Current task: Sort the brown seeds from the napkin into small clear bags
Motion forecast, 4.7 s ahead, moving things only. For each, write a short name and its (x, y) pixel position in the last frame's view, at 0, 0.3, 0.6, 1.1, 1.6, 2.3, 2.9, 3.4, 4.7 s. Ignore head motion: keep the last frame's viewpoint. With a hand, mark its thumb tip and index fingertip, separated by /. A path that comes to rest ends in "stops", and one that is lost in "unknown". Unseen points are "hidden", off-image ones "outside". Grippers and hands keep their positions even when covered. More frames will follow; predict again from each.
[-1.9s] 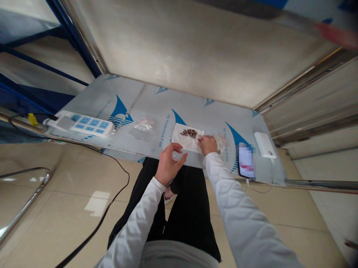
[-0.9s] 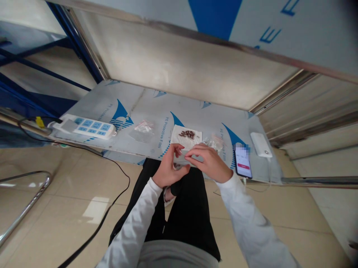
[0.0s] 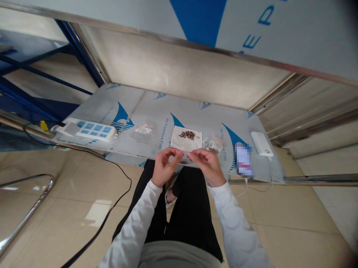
small clear zip bag: (184, 159) (184, 159) (186, 162) (187, 164) (187, 165) (186, 164) (185, 164) (208, 145) (208, 143)
left hand: (182, 153)/(181, 154) (182, 154)/(181, 155) (186, 158)/(185, 156) (188, 161)/(187, 159) (189, 161)/(187, 160) (186, 159)/(188, 160) (184, 158)/(188, 163) (160, 143)/(164, 146) (177, 165)/(174, 163)
right hand: (189, 155)/(188, 155) (188, 158)/(188, 156) (190, 157)/(189, 158) (191, 160)/(191, 161) (189, 160)/(190, 161) (189, 159)/(188, 160) (189, 161)/(189, 163) (215, 139)/(216, 138) (172, 159)/(171, 158)

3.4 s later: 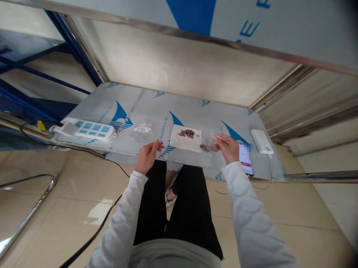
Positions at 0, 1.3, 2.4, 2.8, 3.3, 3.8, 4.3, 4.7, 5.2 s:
small clear zip bag: hidden (168, 165) (182, 173) (177, 170) (178, 166) (171, 169) (168, 168) (167, 165) (175, 160)
left hand: (159, 142)/(163, 145) (176, 164)/(173, 162) (185, 180)/(185, 169) (181, 174)/(181, 159) (177, 173)/(178, 163) (176, 168)/(172, 166) (173, 168)/(170, 166) (173, 165)/(169, 163) (182, 159)/(180, 156)
right hand: (214, 138)/(216, 136) (171, 158)/(170, 157) (186, 173)/(180, 169) (180, 169)/(175, 169) (175, 172)/(174, 176) (190, 138)/(190, 134) (192, 137)/(189, 136) (190, 136)/(189, 134) (177, 159)/(174, 155)

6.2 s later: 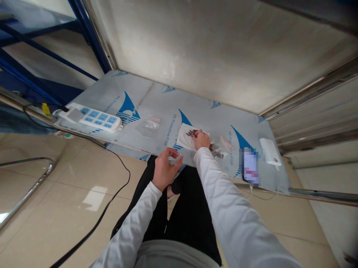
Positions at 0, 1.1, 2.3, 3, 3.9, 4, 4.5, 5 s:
small clear zip bag: (174, 160) (176, 162) (180, 162) (191, 165) (195, 168) (194, 169) (196, 172) (193, 170)
left hand: (180, 157)/(176, 155) (182, 160)/(178, 157) (188, 165)/(185, 158) (185, 158)/(184, 159) (189, 161)/(188, 161) (191, 163)/(189, 162) (194, 168)/(192, 168) (190, 165)/(191, 167)
right hand: (195, 136)/(194, 134) (206, 139)/(204, 137) (183, 167)/(181, 163) (195, 164)/(195, 154) (196, 162)/(195, 162) (195, 163)/(193, 164) (196, 169)/(195, 168) (194, 166)/(193, 168)

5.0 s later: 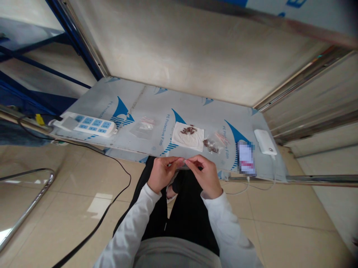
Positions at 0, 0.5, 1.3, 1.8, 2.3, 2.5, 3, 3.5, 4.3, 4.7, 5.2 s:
small clear zip bag: (184, 165) (215, 142) (213, 142) (213, 142) (213, 142) (213, 142) (213, 142) (213, 142) hidden hidden hidden
small clear zip bag: hidden hidden (149, 130) (154, 125) (172, 158) (173, 168) (176, 166) (177, 168) (169, 166) (165, 166) (163, 166)
left hand: (182, 161)/(184, 163) (151, 141)/(152, 141) (146, 138)/(146, 137) (154, 134)/(154, 133) (169, 156)/(170, 157) (174, 165)/(173, 165) (175, 172)/(172, 177) (183, 170)/(182, 160) (176, 168)/(171, 163) (174, 167)/(169, 163) (172, 166)/(167, 163)
right hand: (187, 161)/(186, 163) (220, 136)/(221, 138) (198, 149)/(197, 146) (174, 152)/(174, 150) (178, 159)/(172, 153) (175, 174)/(172, 161) (185, 168)/(180, 166) (181, 165)/(178, 164) (185, 132)/(183, 131) stops

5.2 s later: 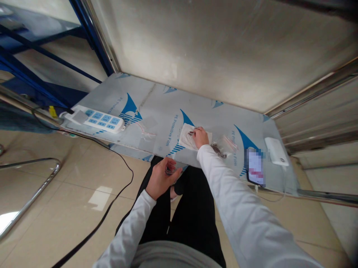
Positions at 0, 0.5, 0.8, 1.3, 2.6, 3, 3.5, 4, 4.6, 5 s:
small clear zip bag: (172, 169) (176, 161) (186, 154) (192, 155) (181, 156) (182, 155) (183, 158) (179, 156) (179, 156) (182, 156)
left hand: (180, 169)/(175, 165) (184, 162)/(178, 158) (192, 155)/(187, 149) (198, 157)/(195, 149) (188, 156)/(183, 152) (190, 158)/(185, 152) (190, 158)/(185, 153) (186, 157)/(181, 151) (186, 157)/(181, 152) (189, 158)/(185, 152)
right hand: (195, 134)/(191, 134) (196, 134)/(193, 133) (200, 133)/(198, 133) (194, 151)/(193, 147) (200, 135)/(197, 133) (194, 146)/(193, 143) (202, 137)/(203, 135) (197, 134)/(195, 132) (199, 134)/(198, 133) (190, 144)/(190, 141)

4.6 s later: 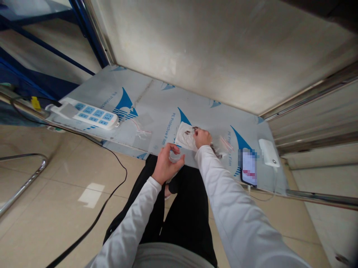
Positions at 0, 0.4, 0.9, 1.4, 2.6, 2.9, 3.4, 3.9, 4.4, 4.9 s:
small clear zip bag: (175, 156) (179, 156) (189, 163) (194, 168) (199, 162) (195, 163) (196, 164) (202, 167) (201, 173) (202, 176)
left hand: (182, 157)/(178, 151) (186, 158)/(181, 151) (196, 174)/(194, 152) (194, 163)/(192, 156) (194, 157)/(191, 156) (192, 157)/(190, 154) (192, 158)/(190, 157) (201, 163)/(198, 162) (202, 166)/(199, 164) (197, 164)/(198, 165)
right hand: (196, 134)/(194, 132) (187, 144)/(187, 141) (190, 170)/(188, 160) (197, 167)/(195, 165) unknown

